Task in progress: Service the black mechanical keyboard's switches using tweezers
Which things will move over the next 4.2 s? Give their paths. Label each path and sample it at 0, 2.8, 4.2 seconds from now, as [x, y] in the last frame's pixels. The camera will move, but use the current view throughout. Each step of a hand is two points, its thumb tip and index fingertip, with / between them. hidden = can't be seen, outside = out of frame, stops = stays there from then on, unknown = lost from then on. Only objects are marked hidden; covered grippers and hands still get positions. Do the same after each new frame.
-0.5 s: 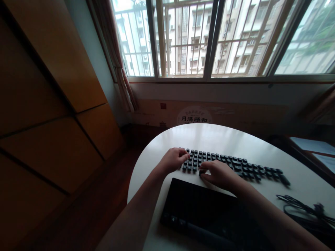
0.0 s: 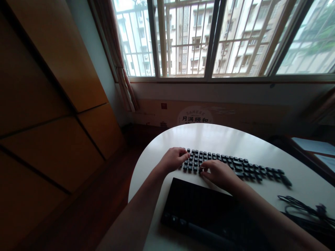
wire keycap puller with metal tweezer end: hidden [298, 223] [252, 216]
left hand: [190, 156]/[188, 159] [228, 240]/[214, 241] [215, 199]/[222, 194]
right hand: [204, 173]/[202, 173] [278, 225]/[269, 221] [236, 220]/[236, 226]

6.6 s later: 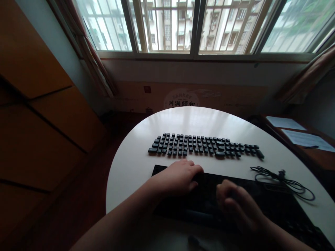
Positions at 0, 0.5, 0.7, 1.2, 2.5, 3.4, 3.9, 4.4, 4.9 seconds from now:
wire keycap puller with metal tweezer end: [233, 197] [240, 180] [243, 183] [250, 183] hidden hidden hidden hidden [253, 212]
black keycap: hidden [209, 171] [209, 166] [201, 167] [210, 168] [190, 156] stops
left hand: [197, 186]/[204, 176] [201, 171]/[203, 171] [207, 170]/[205, 170] [204, 170]/[199, 176] [191, 160]/[187, 170] [176, 168]/[173, 175] [175, 168]/[173, 174] [176, 168]/[171, 175] [189, 175]/[180, 178]
right hand: [224, 198]/[222, 204] [231, 178]/[226, 178] [234, 184]/[226, 181] [261, 184]/[236, 182] [212, 172]/[209, 168] [191, 158]/[189, 155] [192, 156]/[189, 154] [210, 159]/[203, 159] [240, 213]/[229, 198]

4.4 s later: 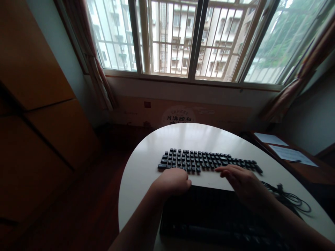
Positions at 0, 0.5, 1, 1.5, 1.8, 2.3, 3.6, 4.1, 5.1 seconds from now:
wire keycap puller with metal tweezer end: hidden [271, 222] [260, 216] [250, 217] [257, 225] [264, 216] [267, 217] [248, 199] hidden
black keycap: hidden hidden hidden hidden [232, 224] [233, 216] [231, 198] [225, 185] [205, 162]
left hand: [192, 183]/[186, 191] [204, 191]/[196, 194] [203, 193]/[200, 195] [203, 199]/[201, 200] [202, 199]/[201, 200] [204, 199]/[202, 201] [232, 206]/[230, 205] [228, 194]/[228, 193] [207, 168]/[201, 181]
right hand: [225, 173]/[216, 173] [261, 223]/[246, 211] [245, 211]/[244, 222] [238, 211]/[238, 221] [243, 220]/[242, 232] [251, 207]/[250, 217] [261, 214]/[246, 199] [233, 194]/[223, 184] [206, 165]/[203, 162]

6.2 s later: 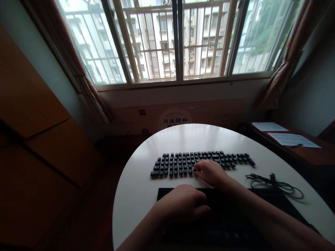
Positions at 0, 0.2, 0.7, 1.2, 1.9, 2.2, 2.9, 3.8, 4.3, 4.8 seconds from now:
wire keycap puller with metal tweezer end: hidden hidden hidden [226, 186] [248, 211] [246, 216] [248, 224] [247, 225] [247, 229] [255, 222]
black keycap: hidden hidden hidden hidden hidden hidden hidden [215, 203] [213, 201] [210, 195]
left hand: [207, 212]/[199, 212] [207, 213]/[199, 213] [202, 204]/[198, 207] [203, 199]/[197, 202] [204, 198]/[197, 201] [203, 198]/[196, 201] [203, 196]/[196, 199] [219, 214]/[209, 212] [217, 209]/[209, 214] [210, 202]/[205, 209]
right hand: [197, 172]/[196, 173] [197, 172]/[195, 170] [193, 163]/[191, 166] [222, 181]/[217, 184] [234, 206]/[240, 216] [234, 209]/[241, 224] [234, 216]/[240, 233] [239, 220]/[237, 231] [240, 226]/[240, 236] [242, 214]/[240, 226]

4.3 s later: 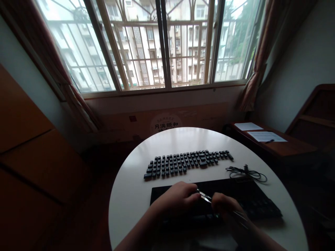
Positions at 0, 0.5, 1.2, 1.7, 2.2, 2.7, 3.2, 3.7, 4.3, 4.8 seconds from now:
wire keycap puller with metal tweezer end: [222, 208] [228, 202] [230, 201] [229, 208] hidden hidden hidden hidden hidden hidden
black keycap: [198, 191] [196, 187] [200, 195] [201, 197] [204, 201] stops
left hand: [201, 197]/[196, 203] [196, 192]/[192, 199] [200, 201]/[193, 207] [202, 204]/[192, 208] [205, 210]/[195, 213] [205, 210]/[196, 213] [205, 210]/[197, 213] [206, 210]/[198, 213] [207, 211]/[198, 213] [208, 211]/[203, 214]
right hand: [217, 206]/[218, 215] [219, 197]/[219, 208] [229, 202]/[220, 202] [218, 208]/[214, 212] [208, 210]/[206, 206] [208, 210]/[205, 204] stops

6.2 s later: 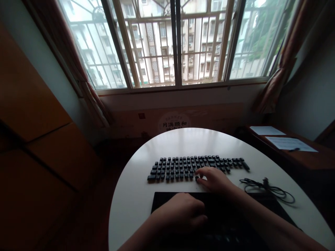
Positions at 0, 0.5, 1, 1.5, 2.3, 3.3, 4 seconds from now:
wire keycap puller with metal tweezer end: hidden hidden hidden hidden [255, 201] [243, 223] [238, 220]
left hand: [205, 222]/[198, 222] [205, 222]/[200, 223] [205, 222]/[199, 223] [205, 222]/[200, 223] [207, 210]/[210, 195] [213, 199]/[208, 192] [221, 206]/[213, 187]
right hand: [200, 179]/[195, 175] [199, 178]/[195, 178] [199, 177]/[196, 177] [199, 175]/[197, 177] [256, 194]/[238, 189] [231, 211]/[230, 221] [227, 211]/[227, 221]

